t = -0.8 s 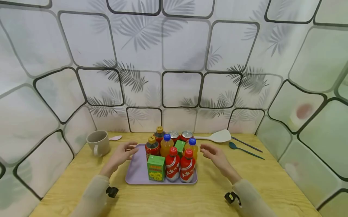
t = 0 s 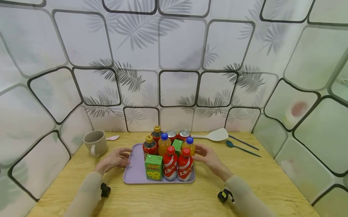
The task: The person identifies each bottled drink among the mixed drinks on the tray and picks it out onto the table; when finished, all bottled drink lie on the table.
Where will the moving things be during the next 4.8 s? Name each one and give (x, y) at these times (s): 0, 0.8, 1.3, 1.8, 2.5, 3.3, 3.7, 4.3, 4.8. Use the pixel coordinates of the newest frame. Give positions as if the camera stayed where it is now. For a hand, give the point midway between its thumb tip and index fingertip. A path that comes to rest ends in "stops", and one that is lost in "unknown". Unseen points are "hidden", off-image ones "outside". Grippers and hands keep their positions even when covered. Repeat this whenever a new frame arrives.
orange drink bottle with blue cap: (189, 149) (189, 149) (189, 150) (192, 147) (208, 146) (226, 147) (232, 147) (240, 146) (242, 144)
right hand: (192, 150) (190, 149) (189, 147) (193, 143) (208, 141) (227, 140) (233, 140) (241, 139) (244, 138)

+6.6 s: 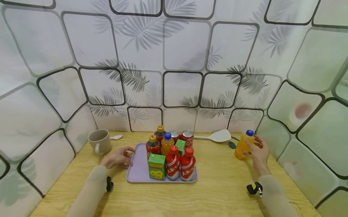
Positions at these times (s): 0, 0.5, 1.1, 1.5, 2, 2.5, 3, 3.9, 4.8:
red and white bottle with red cap: (188, 165) (188, 165) (188, 165) (188, 165) (188, 165) (187, 164) (188, 165) (192, 162) (207, 158)
right hand: (250, 137) (238, 137) (209, 148) (197, 155) (191, 157) (186, 158) (187, 159) (192, 154) (207, 150)

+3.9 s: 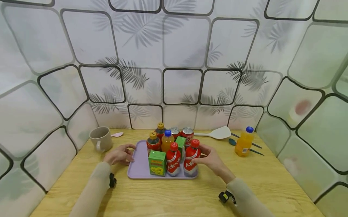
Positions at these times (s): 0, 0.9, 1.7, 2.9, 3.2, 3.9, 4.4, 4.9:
red and white bottle with red cap: (192, 159) (207, 155) (225, 150) (248, 152) (251, 152) (253, 152) stops
right hand: (192, 150) (207, 147) (226, 143) (248, 145) (252, 144) (255, 144) stops

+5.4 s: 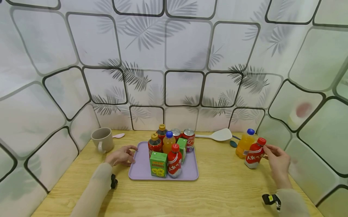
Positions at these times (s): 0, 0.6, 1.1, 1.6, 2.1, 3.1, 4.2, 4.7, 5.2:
right hand: (264, 144) (244, 143) (225, 144) (212, 146) (200, 146) (193, 138) (188, 134) (189, 134) (194, 132)

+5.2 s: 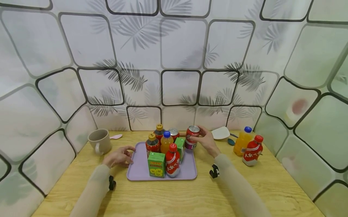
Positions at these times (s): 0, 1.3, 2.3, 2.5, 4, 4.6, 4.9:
red cola can: (192, 137) (212, 145) (229, 152) (234, 154) (263, 166) stops
right hand: (192, 131) (213, 138) (231, 145) (237, 147) (265, 158) stops

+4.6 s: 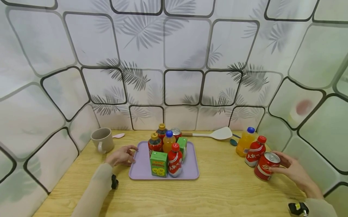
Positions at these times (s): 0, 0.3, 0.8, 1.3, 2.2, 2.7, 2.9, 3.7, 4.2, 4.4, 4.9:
right hand: (269, 158) (270, 157) (273, 147) (251, 144) (217, 144) (204, 146) (198, 148) (188, 143) (182, 146) (182, 146) (190, 140)

